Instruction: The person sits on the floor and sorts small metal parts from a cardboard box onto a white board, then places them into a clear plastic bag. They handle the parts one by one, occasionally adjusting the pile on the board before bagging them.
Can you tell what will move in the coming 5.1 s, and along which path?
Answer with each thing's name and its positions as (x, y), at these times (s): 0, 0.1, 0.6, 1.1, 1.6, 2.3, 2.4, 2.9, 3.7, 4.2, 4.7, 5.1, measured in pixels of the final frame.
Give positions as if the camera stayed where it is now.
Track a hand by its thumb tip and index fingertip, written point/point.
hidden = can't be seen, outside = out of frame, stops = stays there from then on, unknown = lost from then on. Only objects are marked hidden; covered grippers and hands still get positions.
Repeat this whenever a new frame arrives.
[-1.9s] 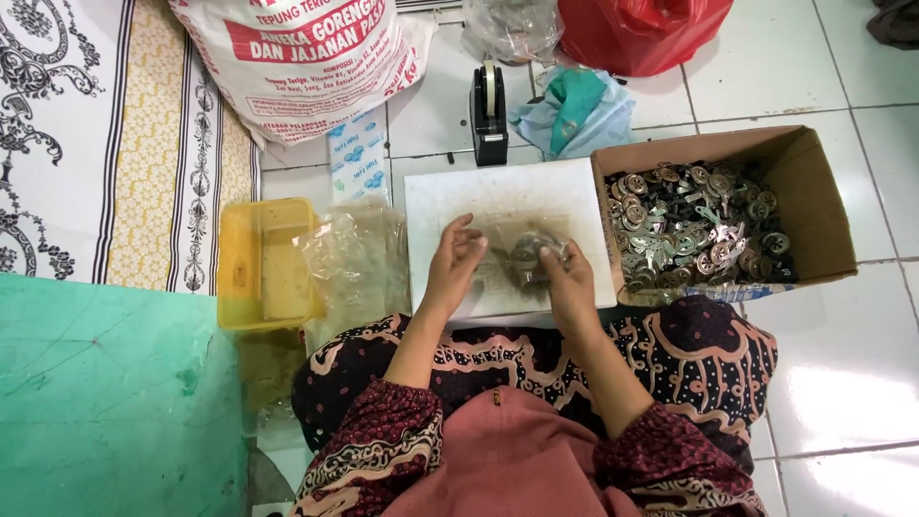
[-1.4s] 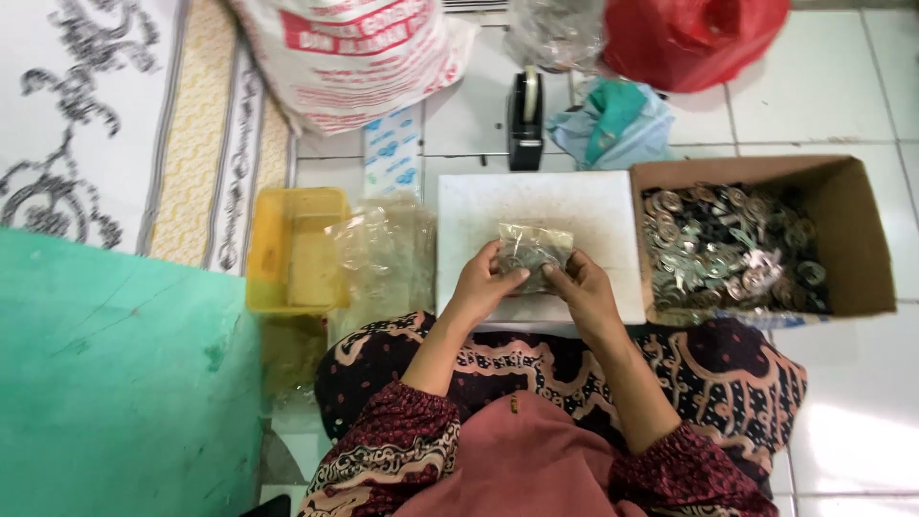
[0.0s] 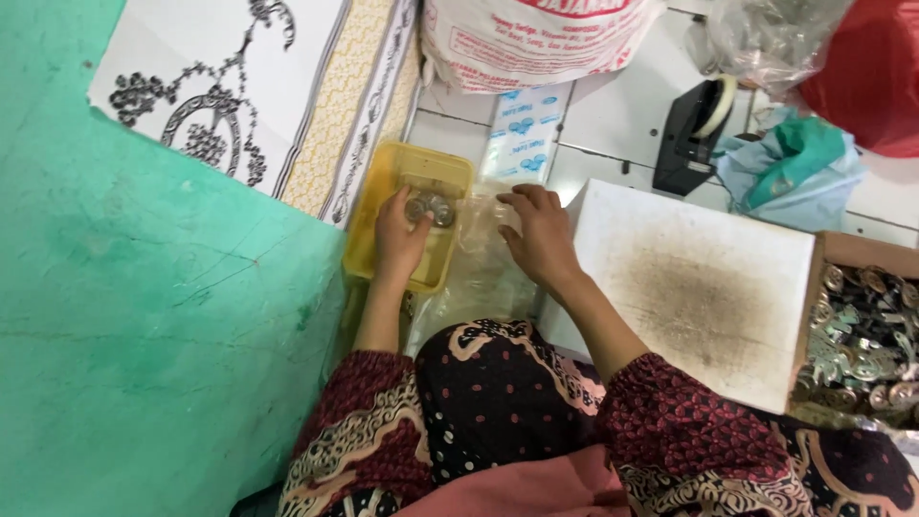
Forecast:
flat silver metal lever: hidden hidden hidden hidden hidden (897, 335) (909, 338) (899, 339) (695, 270) stops
left hand: (429, 212)/(406, 184) (437, 219)/(419, 186) (760, 337)/(751, 334) (847, 353)/(864, 346) (855, 346)/(863, 332) (918, 341)/outside outside (904, 338)/(915, 317) (700, 266)/(709, 253) (831, 333)/(851, 314) (847, 335)/(877, 310) (861, 333)/(898, 311)
right hand: (504, 227)/(501, 199) (513, 240)/(505, 213) (773, 360)/(776, 341) (845, 377)/(863, 355) (876, 361)/(878, 358) outside outside outside (700, 292)/(715, 265) (852, 339)/(881, 326) (850, 331)/(855, 323) (899, 341)/(890, 329)

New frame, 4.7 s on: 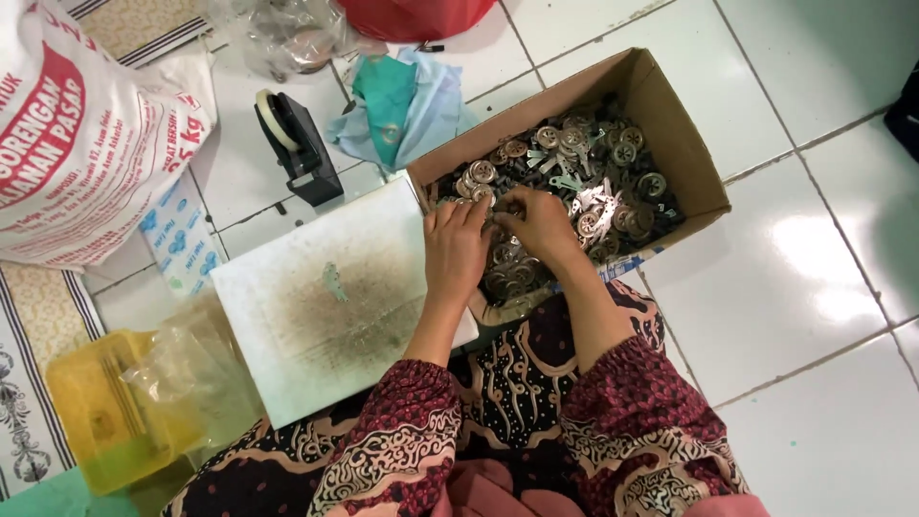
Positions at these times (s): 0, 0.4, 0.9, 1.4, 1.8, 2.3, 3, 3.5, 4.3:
flat silver metal lever: hidden (495, 206) (415, 255) (345, 273) (340, 275) (349, 280) stops
left hand: (491, 226)/(485, 195) (490, 221)/(488, 190) (354, 261)/(351, 238) (324, 283)/(319, 270) (323, 283)/(316, 268) (479, 259)/(467, 219) (511, 263)/(506, 235) (510, 254)/(510, 224) (505, 233)/(509, 216)
right hand: (497, 217)/(502, 204) (499, 217)/(496, 207) (412, 262)/(406, 228) (341, 260)/(336, 245) (339, 270)/(327, 253) (594, 184)/(622, 157) (541, 224)/(528, 221) (549, 219)/(547, 195) (536, 205)/(536, 199)

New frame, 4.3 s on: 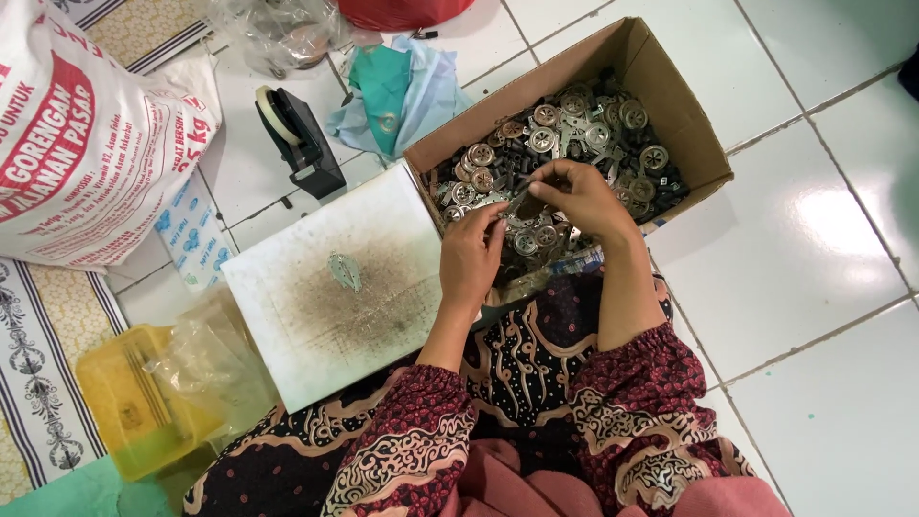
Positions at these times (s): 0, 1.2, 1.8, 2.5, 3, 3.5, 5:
flat silver metal lever: (517, 200) (342, 287) (311, 291) (318, 281) stops
flat silver metal lever: hidden (492, 209) (321, 283) (335, 283) stops
left hand: (503, 219)/(506, 202) (350, 290)/(335, 260) (290, 293)/(278, 270) (311, 285)/(295, 266) (514, 250)/(509, 210) (522, 228)/(522, 204) (514, 200)/(525, 181)
right hand: (533, 190)/(533, 184) (495, 206)/(499, 194) (315, 296)/(314, 300) (420, 248)/(410, 242) (572, 208)/(606, 169) (566, 218)/(559, 192) (556, 192)/(552, 181)

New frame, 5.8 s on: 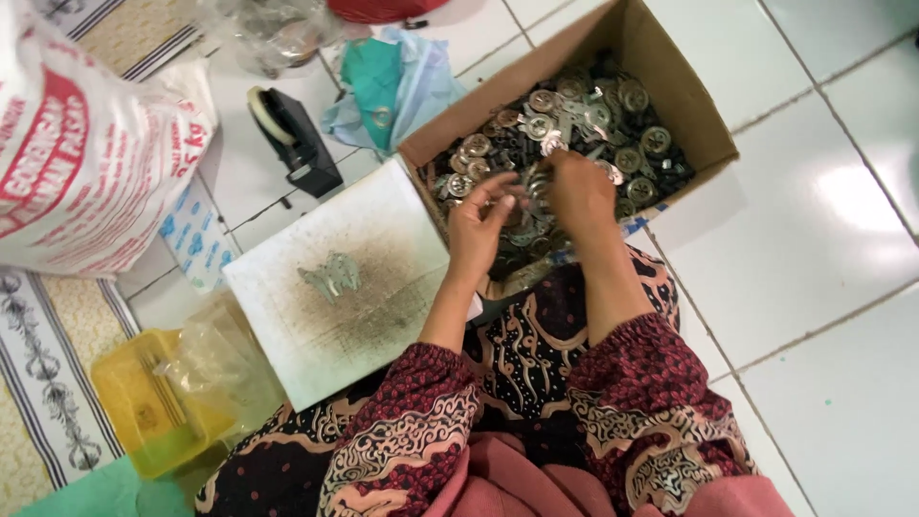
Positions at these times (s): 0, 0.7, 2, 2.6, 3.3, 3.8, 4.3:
flat silver metal lever: (514, 192) (284, 300) hidden (305, 287) stops
flat silver metal lever: (538, 178) (376, 269) hidden (344, 273) stops
left hand: (511, 197)/(514, 173) (290, 302)/(274, 283) (357, 295)/(347, 272) (489, 242)/(506, 218) (493, 233)/(495, 223) (492, 206)/(491, 188) (479, 204)/(486, 190)
right hand: (557, 182)/(546, 172) (365, 270)/(359, 255) (480, 202)/(474, 188) (560, 194)/(548, 170) (527, 214)/(524, 200) (511, 215)/(509, 205) (522, 192)/(517, 176)

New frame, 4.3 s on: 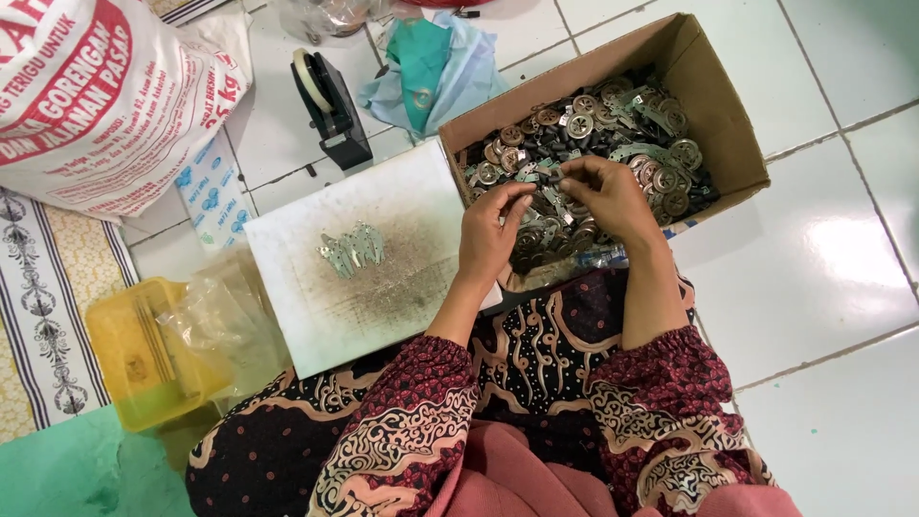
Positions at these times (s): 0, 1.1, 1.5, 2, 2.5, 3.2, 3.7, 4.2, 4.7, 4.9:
flat silver metal lever: (533, 192) (307, 261) (301, 260) (311, 261) (320, 263) stops
flat silver metal lever: (556, 200) (313, 269) (315, 262) hidden hidden hidden hidden hidden hidden hidden
left hand: (525, 193)/(534, 181) (308, 260)/(303, 247) (308, 257)/(303, 246) (343, 263)/(332, 245) (519, 227)/(521, 200) (519, 227)/(521, 224) (520, 226)/(523, 223) (521, 225)/(526, 216) (530, 201)/(517, 162) (526, 196)/(522, 165)
right hand: (563, 189)/(559, 173) (323, 265)/(313, 260) (329, 278)/(330, 279) (465, 203)/(452, 191) (550, 206)/(550, 204) (546, 190)/(535, 176) (543, 174)/(533, 173) (566, 188)/(561, 190) (537, 180)/(541, 182) (555, 170)/(548, 174)

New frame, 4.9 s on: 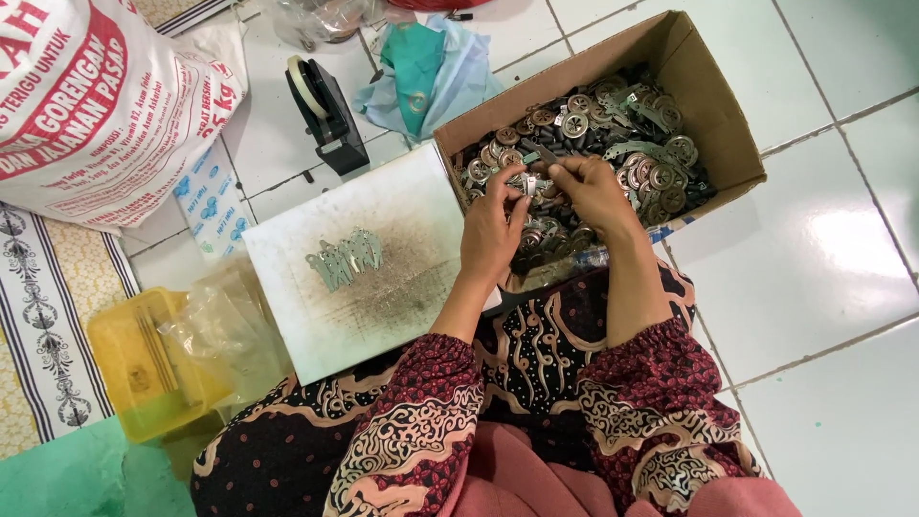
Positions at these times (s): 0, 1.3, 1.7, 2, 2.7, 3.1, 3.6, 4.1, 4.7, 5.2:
flat silver metal lever: (523, 184) (517, 181) (518, 183) (516, 181) (449, 236) (363, 247) (366, 239) (368, 243) stops
flat silver metal lever: hidden hidden hidden hidden (521, 186) (396, 237) (384, 240) stops
left hand: (525, 196)/(520, 166) (510, 189)/(511, 167) (529, 199)/(508, 163) (517, 189)/(510, 155) (453, 238)/(438, 219) (360, 254)/(340, 237) (367, 248)/(353, 230) (368, 247)/(355, 231) (519, 249)/(512, 213) (552, 251)/(538, 227)
right hand: (554, 169)/(547, 173) (535, 181)/(533, 173) (531, 186)/(536, 172) (528, 203)/(523, 187) (528, 188)/(530, 165) (394, 237)/(388, 221) (379, 237)/(374, 223) (378, 233)/(373, 219) (613, 152)/(635, 127) (557, 189)/(601, 151)

